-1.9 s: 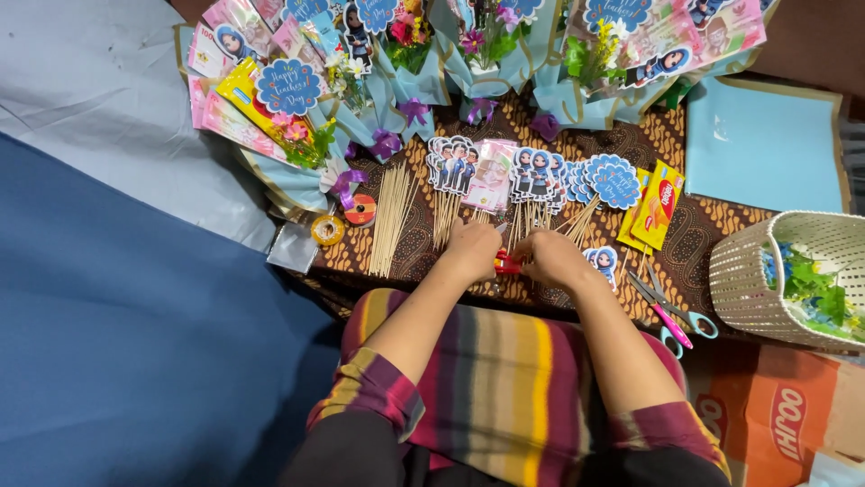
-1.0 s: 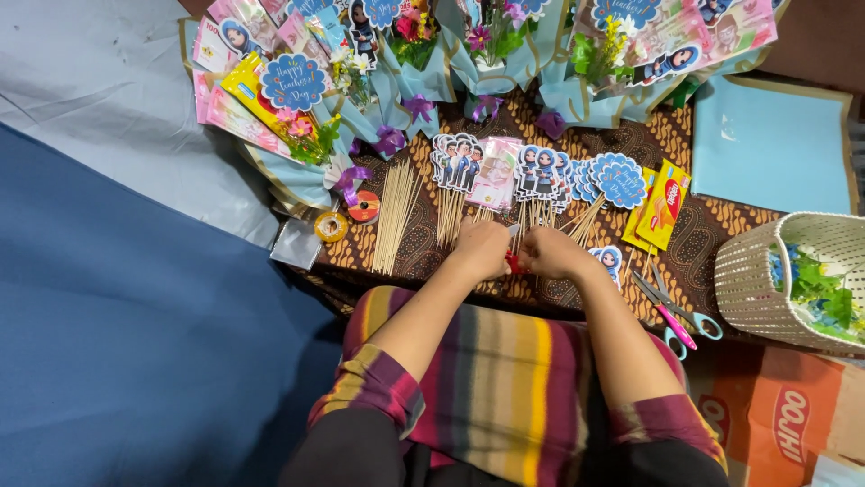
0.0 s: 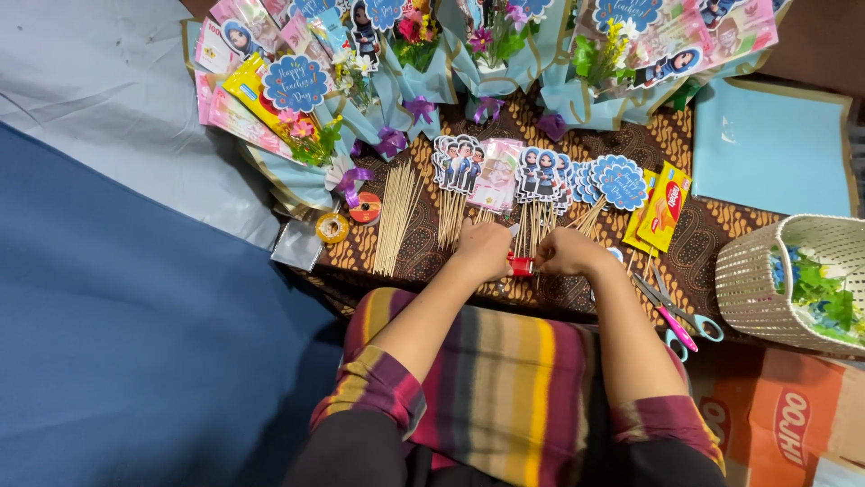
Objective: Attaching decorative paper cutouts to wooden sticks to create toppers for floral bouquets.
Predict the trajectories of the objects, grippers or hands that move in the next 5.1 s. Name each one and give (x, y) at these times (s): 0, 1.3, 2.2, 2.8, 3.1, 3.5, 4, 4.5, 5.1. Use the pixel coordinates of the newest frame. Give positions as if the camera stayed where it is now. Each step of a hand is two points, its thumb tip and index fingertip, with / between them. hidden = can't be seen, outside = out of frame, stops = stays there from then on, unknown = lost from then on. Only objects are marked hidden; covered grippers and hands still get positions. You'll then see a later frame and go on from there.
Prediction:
white-backed paper figure cutout: (512, 230) hidden hidden hidden (515, 198) (516, 195) (514, 186) (476, 167) (476, 164)
thin wooden stick: hidden hidden hidden hidden hidden hidden hidden (499, 133) (503, 190)
left hand: (513, 277)/(499, 250) (513, 274)/(498, 248) (409, 201)/(411, 202) (470, 195)/(470, 192) (512, 230)/(515, 222) (510, 228)/(507, 227) (518, 220)/(515, 216) (477, 173)/(472, 154) (475, 161)/(468, 141)
right hand: (541, 272)/(539, 268) (551, 260)/(550, 262) (540, 243)/(546, 244) (568, 189)/(583, 172) (546, 205)/(535, 183) (540, 217)/(528, 195) (544, 230)/(533, 202) (564, 209)/(585, 176) (529, 217)/(545, 182)

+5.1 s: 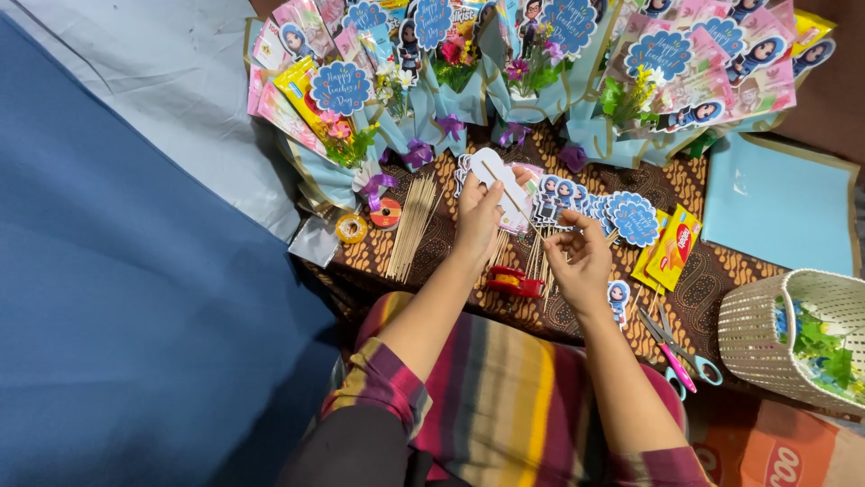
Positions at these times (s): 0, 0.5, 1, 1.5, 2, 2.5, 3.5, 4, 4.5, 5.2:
white-backed paper figure cutout: (500, 187) (538, 216) (564, 247) (569, 236) (563, 231) (559, 230) (568, 225) (550, 229) (552, 231) (485, 176)
thin wooden stick: (523, 214) (529, 261) (538, 294) (530, 281) (525, 278) (522, 279) (534, 270) (531, 278) (546, 277) (508, 217)
left hand: (500, 184)/(495, 164) (544, 223)/(550, 197) (568, 255)/(582, 240) (560, 249)/(565, 239) (556, 243)/(561, 234) (557, 242)/(561, 233) (561, 231)/(559, 223) (554, 216)/(554, 212) (552, 218)/(546, 218) (472, 162)/(474, 173)
right hand: (546, 243)/(565, 211) (576, 223)/(601, 202) (570, 232)/(602, 200) (588, 221)/(620, 197) (576, 227)/(575, 221) (572, 221)/(571, 219) (575, 218)/(576, 222) (561, 219)/(553, 226) (566, 215)/(561, 215) (647, 228)/(619, 218)

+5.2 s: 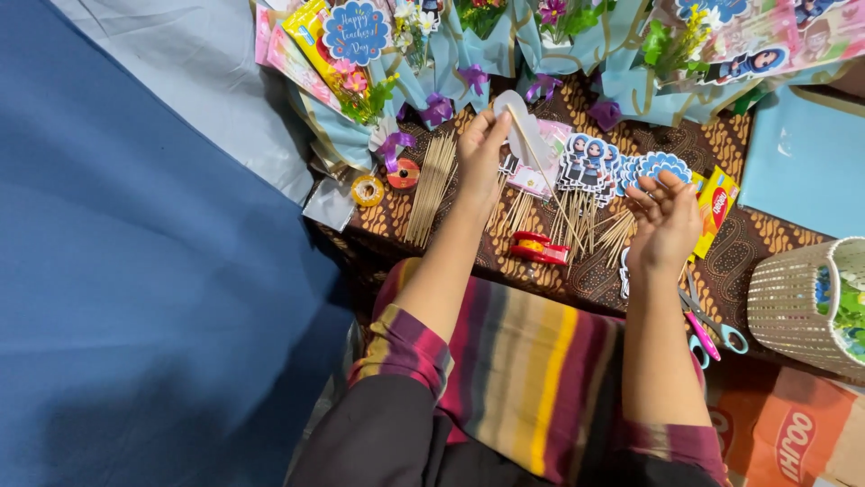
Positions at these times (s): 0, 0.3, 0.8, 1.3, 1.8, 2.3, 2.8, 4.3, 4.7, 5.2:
white-backed paper figure cutout: (522, 130) (461, 105) (440, 100) (437, 104) (456, 103) (555, 131) (609, 177) (640, 193) (561, 160) (558, 210)
thin wooden stick: (545, 176) (499, 132) (482, 125) (476, 117) (498, 121) (558, 175) (600, 232) (629, 241) (552, 240) (483, 239)
left hand: (508, 115)/(509, 127) (439, 101)/(447, 104) (417, 99)/(426, 105) (417, 106)/(422, 113) (435, 97)/(443, 108) (552, 114)/(552, 115) (611, 171)/(613, 166) (648, 207)/(653, 160) (557, 194)/(559, 194) (538, 247)/(541, 226)
right hand: (696, 189)/(664, 178) (721, 234)/(681, 200) (712, 290)/(718, 250) (531, 235)/(494, 189) (554, 236)/(503, 194) (608, 174)/(616, 154) (626, 170)/(612, 175) (650, 176)/(651, 174) (600, 227)/(599, 217) (563, 253)/(558, 249)

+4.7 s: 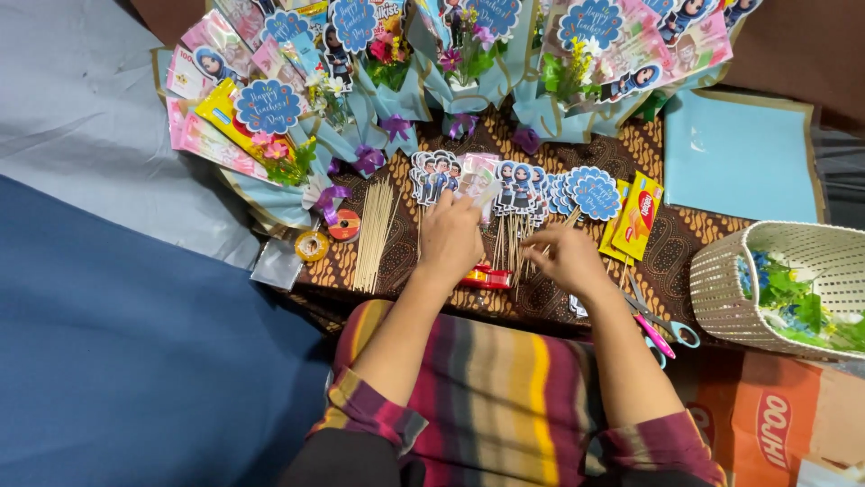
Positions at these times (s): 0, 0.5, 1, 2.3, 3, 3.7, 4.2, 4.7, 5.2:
white-backed paper figure cutout: (476, 196) (494, 239) (493, 241) (491, 240) (481, 198) (515, 215) (517, 224) stops
thin wooden stick: (484, 272) (427, 277) (425, 278) (423, 280) (471, 251) (499, 260) (498, 267) stops
left hand: (478, 228)/(481, 228) (481, 278)/(480, 257) (482, 277)/(479, 255) (482, 280)/(478, 256) (478, 225)/(490, 215) (507, 232)/(509, 214) (509, 232)/(523, 220) (503, 238)/(523, 220) (496, 239)/(515, 219)
right hand: (525, 253)/(523, 244) (502, 281)/(498, 277) (504, 275)/(502, 277) (513, 280)/(516, 280) (533, 233)/(530, 225) (526, 233)/(527, 233) (519, 235)/(520, 239) stops

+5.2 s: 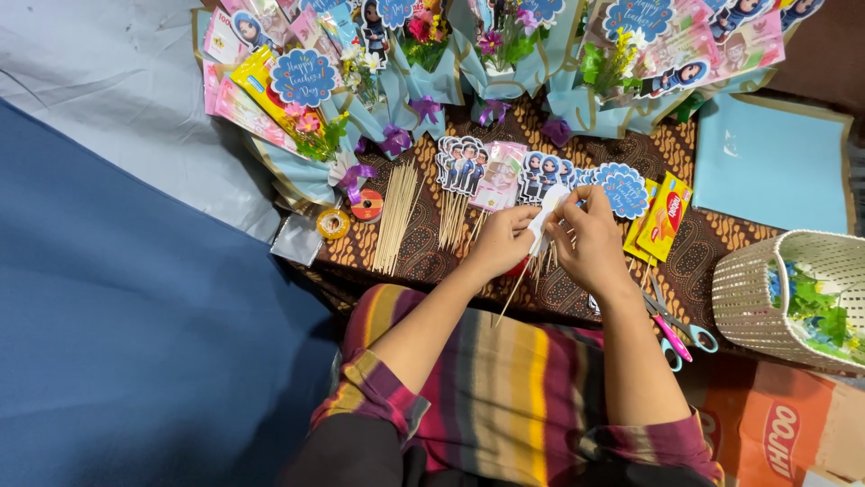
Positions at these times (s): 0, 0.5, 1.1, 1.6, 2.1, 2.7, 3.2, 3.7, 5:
white-backed paper figure cutout: (545, 216) (543, 212) (538, 207) (538, 203) (526, 199) (532, 196) (535, 199) (547, 197) (483, 179)
thin wooden stick: (526, 265) (528, 265) (527, 260) (531, 251) (521, 246) (526, 243) (529, 242) (538, 244) (489, 224)
left hand: (525, 231)/(546, 212) (521, 229)/(541, 208) (519, 225)/(536, 207) (536, 211)/(534, 206) (524, 205)/(529, 210) (529, 202)/(532, 207) (529, 206)/(533, 210) (542, 211)/(543, 210) (473, 182)/(482, 177)
right hand: (552, 226)/(553, 228) (547, 220)/(551, 222) (539, 214)/(545, 219) (543, 208)/(555, 199) (535, 214)/(543, 206) (548, 210)/(551, 203) (561, 201)/(546, 209) (555, 205)/(545, 216) (494, 268)/(489, 271)

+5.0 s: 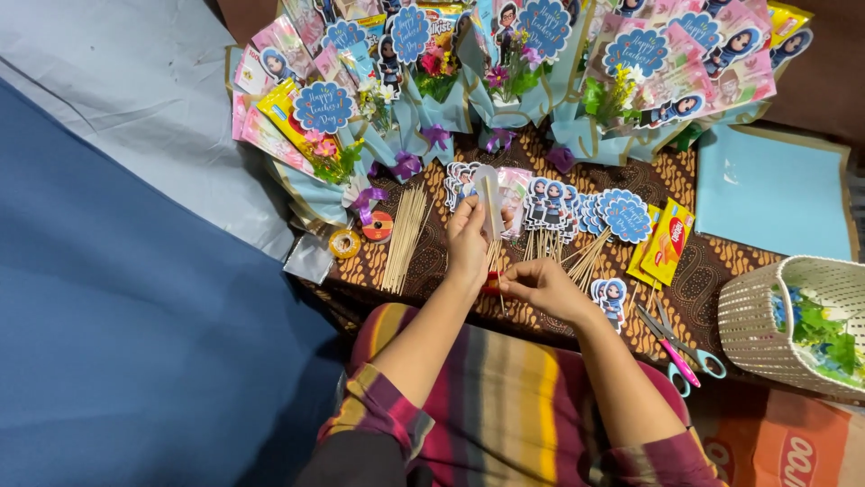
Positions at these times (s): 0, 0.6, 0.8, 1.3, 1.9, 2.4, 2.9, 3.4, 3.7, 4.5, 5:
white-backed paper figure cutout: (489, 202) (563, 199) (563, 202) (553, 206) stops
thin wooden stick: (495, 245) (564, 245) (562, 247) (557, 253) hidden hidden hidden hidden hidden hidden hidden
thin wooden stick: hidden hidden hidden hidden hidden hidden hidden (508, 186) (539, 235) (562, 228) (501, 245)
left hand: (480, 204)/(488, 199) (482, 205)/(477, 191) (483, 206)/(477, 191) (486, 208)/(476, 191) (496, 219)/(490, 201) (421, 234)/(422, 227) (425, 237)/(423, 234) (502, 213)/(502, 212) (544, 231)/(541, 230) (557, 232)/(561, 224) (496, 243)/(513, 231)
right hand: (500, 287)/(495, 290) (569, 264)/(568, 268) (565, 264)/(565, 269) (556, 268)/(559, 274) (564, 265)/(568, 270) (550, 257)/(552, 257) (557, 257)/(559, 256) (549, 246)/(542, 243) (551, 237)/(529, 237) (548, 236)/(574, 203) (539, 290)/(534, 272)

